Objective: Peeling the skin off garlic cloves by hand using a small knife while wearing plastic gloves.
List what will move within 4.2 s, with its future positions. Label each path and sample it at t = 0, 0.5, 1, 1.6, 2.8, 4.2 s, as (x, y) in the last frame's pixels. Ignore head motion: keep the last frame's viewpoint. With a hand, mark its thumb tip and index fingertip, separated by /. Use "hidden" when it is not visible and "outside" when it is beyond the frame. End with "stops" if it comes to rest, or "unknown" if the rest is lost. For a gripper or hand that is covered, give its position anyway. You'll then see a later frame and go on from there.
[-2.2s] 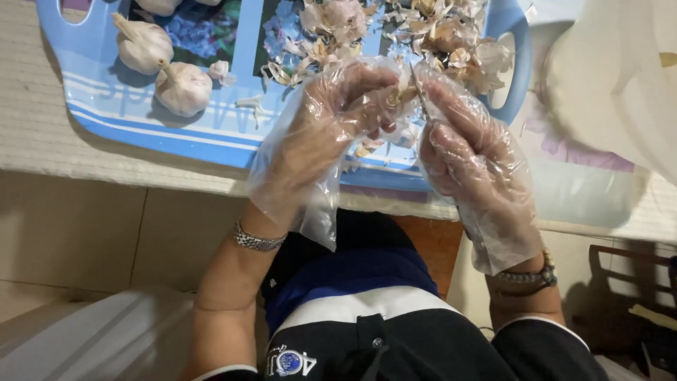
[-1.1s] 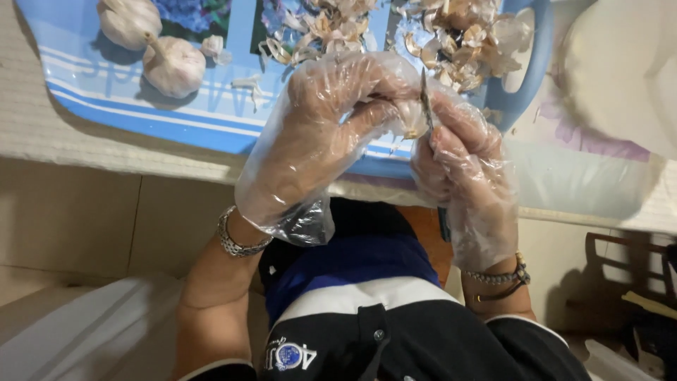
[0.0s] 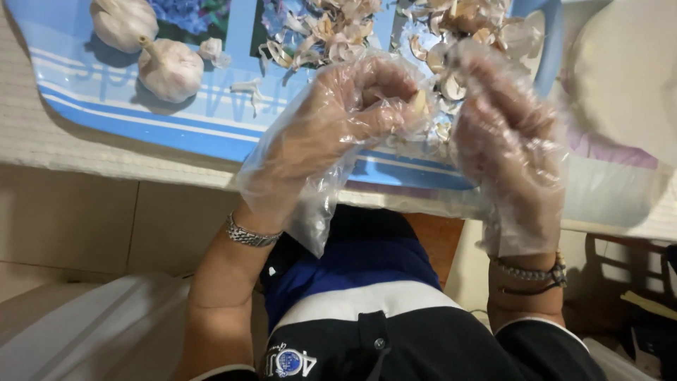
small knife with dark green handle: (463, 90) (437, 105) (440, 116) (446, 129) (429, 120) (430, 117)
single garlic clove: (419, 103) (413, 92) (420, 96) (424, 98) (402, 98) (408, 102)
left hand: (415, 115)/(420, 97) (404, 104)/(405, 80) (412, 96)/(413, 85) (417, 105)/(412, 83) (410, 115)/(412, 87) (377, 98)/(392, 91)
right hand: (479, 119)/(467, 67) (469, 129)/(444, 76) (451, 139)/(440, 90) (457, 136)/(434, 119) (442, 129)/(420, 94) (440, 137)/(426, 109)

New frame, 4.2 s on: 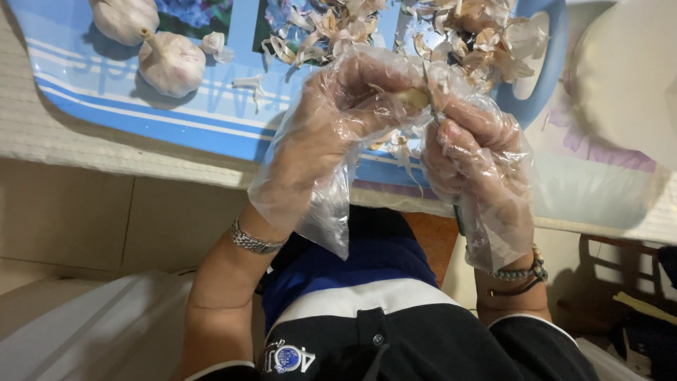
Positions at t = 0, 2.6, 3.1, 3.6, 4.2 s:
single garlic clove: (414, 98) (409, 80) (408, 88) (418, 96) (418, 103)
left hand: (383, 94)/(398, 87) (404, 95)/(415, 70) (395, 102)/(399, 81) (413, 111)/(408, 97) (390, 101)/(402, 87)
right hand: (446, 134)/(432, 105) (467, 134)/(444, 78) (458, 137)/(446, 76) (438, 142)/(430, 86) (447, 134)/(424, 93)

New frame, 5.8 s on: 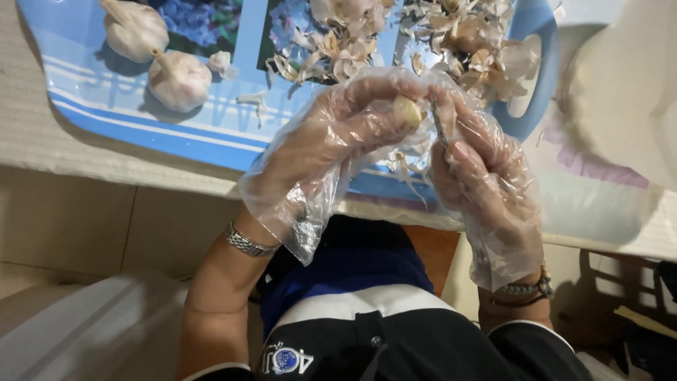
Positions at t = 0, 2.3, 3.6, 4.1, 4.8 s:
small knife with dark green handle: (444, 138) (470, 100) (573, 152) stops
single garlic clove: (407, 111) (418, 118) (454, 93) (428, 99) (403, 100)
left hand: (407, 127)/(424, 95) (404, 122)/(410, 108) (338, 76)/(377, 59) (409, 118)/(420, 83) (399, 109)/(401, 85)
right hand: (463, 125)/(439, 89) (458, 126)/(436, 100) (481, 104)/(434, 93) (465, 123)/(442, 116) (433, 107)/(406, 102)

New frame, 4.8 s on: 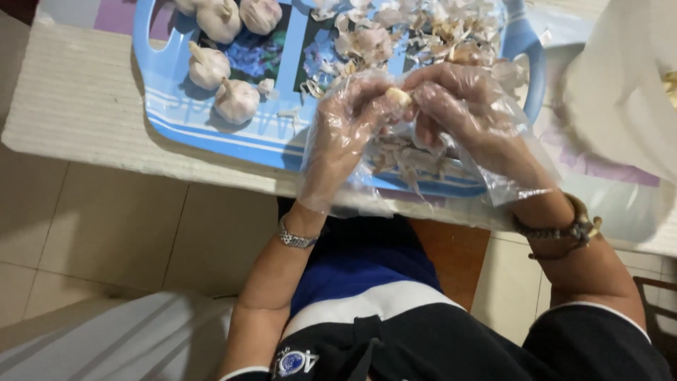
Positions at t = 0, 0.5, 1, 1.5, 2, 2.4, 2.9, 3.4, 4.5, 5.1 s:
small knife with dark green handle: (537, 127) (537, 127) (537, 127) (537, 127) (537, 127) (537, 127) (537, 127) (537, 127) (429, 121) (439, 68)
single garlic clove: (398, 97) (405, 111) (406, 191) (402, 88) (403, 77) (405, 90) (413, 89) (417, 99) (388, 91) (389, 95)
left hand: (395, 104)/(397, 88) (389, 111)/(394, 116) (388, 191)/(389, 196) (390, 97)/(397, 90) (397, 89)/(397, 67) (407, 93)/(409, 75) (400, 96)/(403, 82) (392, 104)/(392, 86) (380, 96)/(390, 73) (380, 100)/(386, 75)
right hand: (419, 98)/(400, 99) (417, 103)/(413, 110) (441, 166)/(426, 153) (450, 114)/(421, 78) (401, 89)/(405, 96) (414, 84)/(413, 85) (430, 80)/(412, 78) (427, 86)/(417, 87) (439, 109)/(437, 104) (449, 87)/(432, 60)

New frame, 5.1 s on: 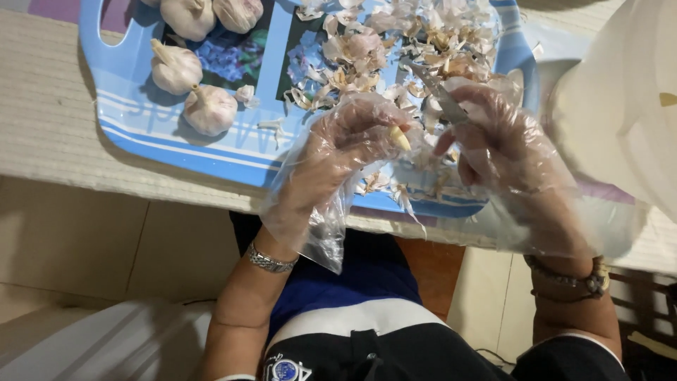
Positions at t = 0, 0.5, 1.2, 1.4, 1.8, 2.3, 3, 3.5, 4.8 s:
small knife with dark green handle: (453, 110) (457, 113) (423, 133) (422, 141) (421, 143) (441, 121) (424, 173) (426, 168) (426, 157)
single garlic clove: (400, 139) (404, 125) (406, 130) (409, 123) (404, 132) (412, 143) (405, 149) (403, 149) (409, 141)
left hand: (390, 143)/(397, 117) (383, 139)/(392, 118) (330, 135)/(409, 139) (388, 144)/(400, 125) (391, 150)/(403, 116) (398, 163)/(413, 122) (378, 154)/(403, 132) (343, 134)/(406, 150) (391, 164)/(396, 131)
right hand: (462, 130)/(444, 99) (465, 141)/(458, 102) (517, 152)/(452, 131) (439, 161)/(437, 151) (515, 219)/(428, 146) (458, 163)/(439, 126) (434, 186)/(417, 146) (446, 188)/(432, 159) (450, 183)/(434, 161)

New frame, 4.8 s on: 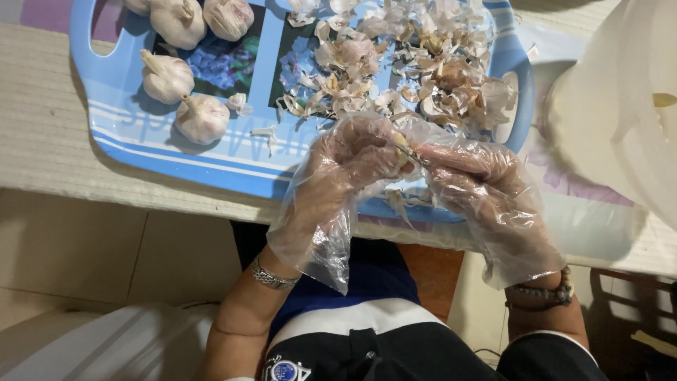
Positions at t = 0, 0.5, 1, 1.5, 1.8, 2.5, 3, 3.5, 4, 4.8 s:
small knife with dark green handle: (419, 160) (431, 148) (410, 165) (437, 143) (423, 174) (419, 166) (425, 177) (417, 175) (422, 170) (432, 143)
single garlic clove: (401, 144) (400, 153) (402, 151) (406, 163) (404, 157) (405, 171) (402, 167) (402, 160) (410, 180) (404, 172)
left hand: (383, 167)/(388, 134) (396, 162)/(408, 140) (396, 160)/(405, 142) (398, 168)/(411, 145) (396, 163)/(402, 143) (372, 162)/(392, 142) (394, 172)/(408, 152) (396, 169)/(404, 146) (396, 173)/(407, 155) (397, 167)/(412, 158)
right hand: (443, 186)/(427, 163) (454, 180)/(447, 150) (500, 212)/(419, 159) (486, 170)/(448, 139) (439, 194)/(423, 158) (452, 188)/(440, 165) (451, 198)/(438, 163) (467, 211)/(425, 173) (452, 188)/(429, 167) (457, 182)/(453, 156)

